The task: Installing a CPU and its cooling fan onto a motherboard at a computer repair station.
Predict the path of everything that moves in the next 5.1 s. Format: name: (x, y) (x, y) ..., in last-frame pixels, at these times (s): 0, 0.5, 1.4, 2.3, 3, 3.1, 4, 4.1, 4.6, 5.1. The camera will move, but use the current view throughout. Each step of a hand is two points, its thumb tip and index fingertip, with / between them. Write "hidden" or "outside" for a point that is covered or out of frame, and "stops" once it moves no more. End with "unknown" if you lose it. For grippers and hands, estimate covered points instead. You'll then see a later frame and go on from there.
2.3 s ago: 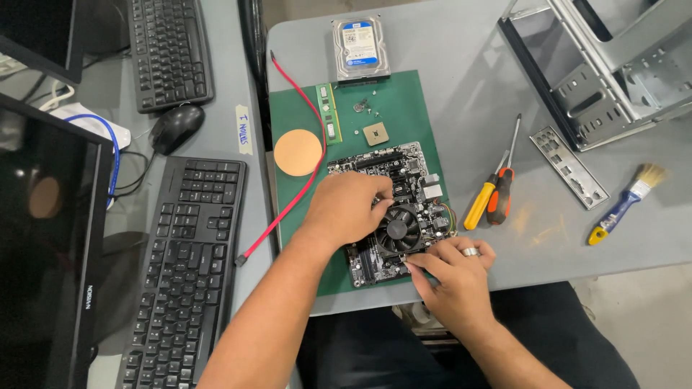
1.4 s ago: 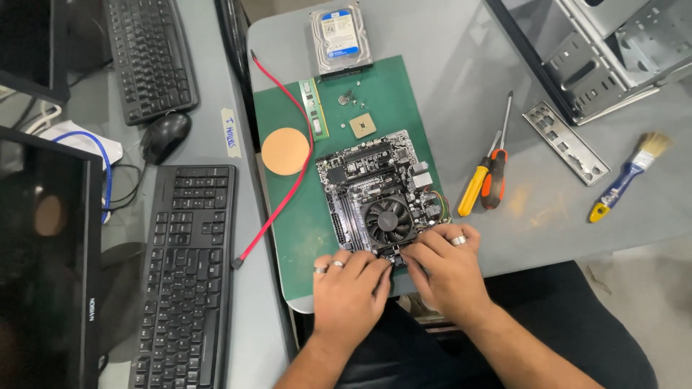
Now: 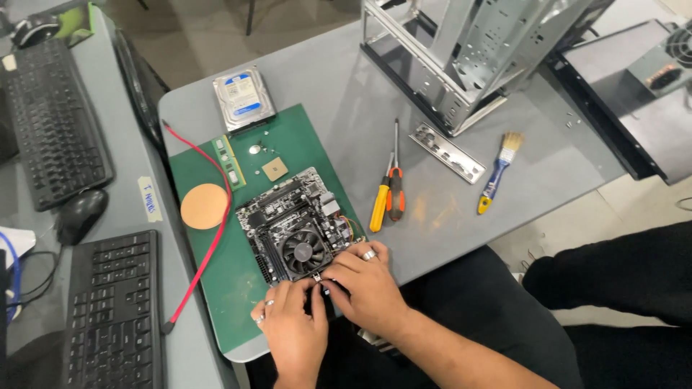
left hand: (314, 287)/(313, 287) (315, 287)/(312, 287) (315, 285)/(315, 287) (298, 286)/(283, 239) (300, 278)/(278, 235) (299, 277)/(278, 235) (279, 227)/(280, 233) (279, 226)/(279, 232) (276, 232)/(277, 232) (268, 227)/(280, 220)

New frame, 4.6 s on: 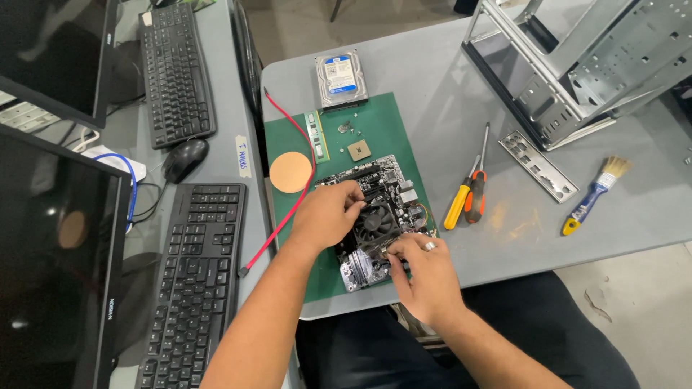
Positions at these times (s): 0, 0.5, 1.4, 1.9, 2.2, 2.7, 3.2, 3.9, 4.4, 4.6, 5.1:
black CPU cooling fan with heatsink: (373, 224) (378, 218) (359, 224) (357, 217) (359, 220) (362, 225) (366, 227) (459, 202) (509, 203) (501, 202) (501, 202)
left hand: (358, 206)/(358, 207) (353, 199)/(362, 196) (363, 260)/(352, 204) (360, 261)/(346, 199) (361, 247)/(345, 199) (327, 222)/(351, 193) (356, 202)/(357, 207) (315, 198)/(326, 197) (318, 225)/(330, 224) (318, 221)/(328, 218) (314, 223)/(324, 219)
right hand: (394, 260)/(390, 257) (396, 252)/(394, 250) (355, 252)/(375, 193) (368, 241)/(389, 229) (371, 245)/(391, 234) (366, 256)/(384, 245) (364, 256)/(386, 246) (474, 228)/(495, 223) (496, 224)/(524, 220) (514, 225)/(557, 214) (357, 146)/(371, 140)

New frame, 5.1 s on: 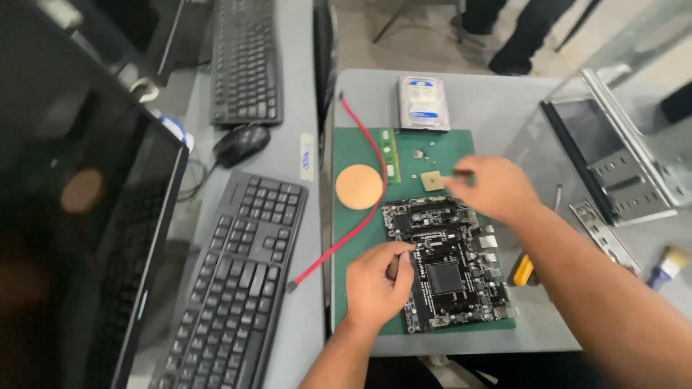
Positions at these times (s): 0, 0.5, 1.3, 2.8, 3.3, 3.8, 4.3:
square CPU chip: (432, 180) (428, 181) (508, 306) (495, 288) (487, 243) (539, 309) (555, 358)
left hand: (404, 255)/(414, 252) (412, 259)/(421, 254) (517, 336)/(486, 269) (449, 315)/(453, 281) (393, 248)/(392, 247) (400, 251)/(403, 259) outside/(506, 360)
right hand: (447, 180)/(457, 176) (421, 187)/(449, 191) (539, 307)/(489, 323) (499, 310)/(502, 280) (494, 264)/(483, 231) (544, 325)/(538, 296) (579, 369)/(534, 347)

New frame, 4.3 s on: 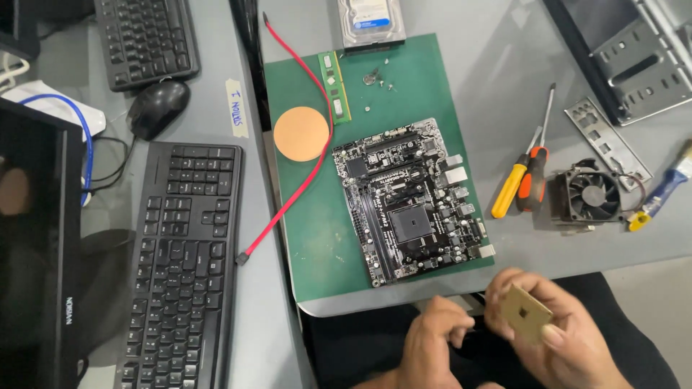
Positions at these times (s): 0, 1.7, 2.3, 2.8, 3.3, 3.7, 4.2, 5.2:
square CPU chip: (524, 313) hidden hidden hidden (525, 323) (534, 351) (514, 303) (346, 185)
left hand: outside/(471, 319) (476, 277)/(483, 286) (494, 270)/(502, 288) (514, 294)/(518, 299) (524, 334)/(525, 307) (537, 363)/(531, 331) (519, 307)/(523, 295) (352, 194)/(336, 181)

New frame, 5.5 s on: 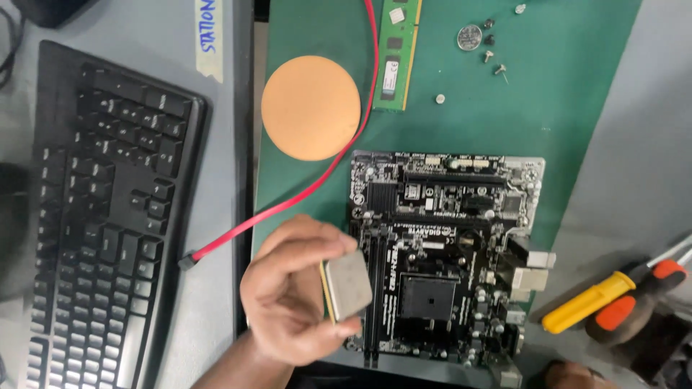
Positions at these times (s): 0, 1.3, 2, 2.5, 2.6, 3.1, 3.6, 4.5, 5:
square CPU chip: (346, 285) (360, 282) outside outside outside outside outside (539, 375) (547, 385)
left hand: (357, 322)/(337, 246) (367, 309)/(351, 249) outside outside outside outside outside (433, 310)/(467, 296) outside/(487, 302)

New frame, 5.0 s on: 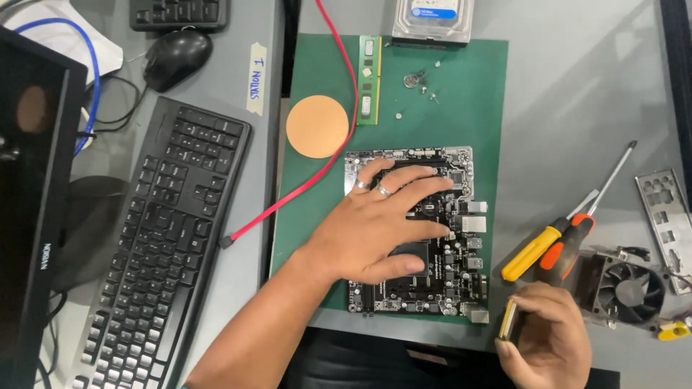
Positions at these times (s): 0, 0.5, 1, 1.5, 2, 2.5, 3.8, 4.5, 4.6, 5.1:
square CPU chip: (509, 321) (511, 321) (505, 321) (502, 320) (500, 321) (493, 320) (376, 261) (371, 261) (371, 261) (364, 257)
left hand: (423, 268)/(441, 236) (435, 267)/(427, 250) (434, 267)/(421, 249) (432, 261)/(427, 248) (411, 260)/(413, 259) (393, 265)/(381, 254) (366, 259)/(373, 254) (364, 262)/(371, 256) (364, 261)/(372, 256) (358, 261)/(369, 247)
right hand: (501, 334)/(517, 299) (496, 337)/(512, 301) (495, 335)/(513, 301) (494, 336)/(512, 301) (498, 334)/(517, 300) (499, 333)/(519, 299) (420, 279)/(421, 245) (418, 278)/(416, 245) (418, 278)/(416, 245) (428, 275)/(431, 246)

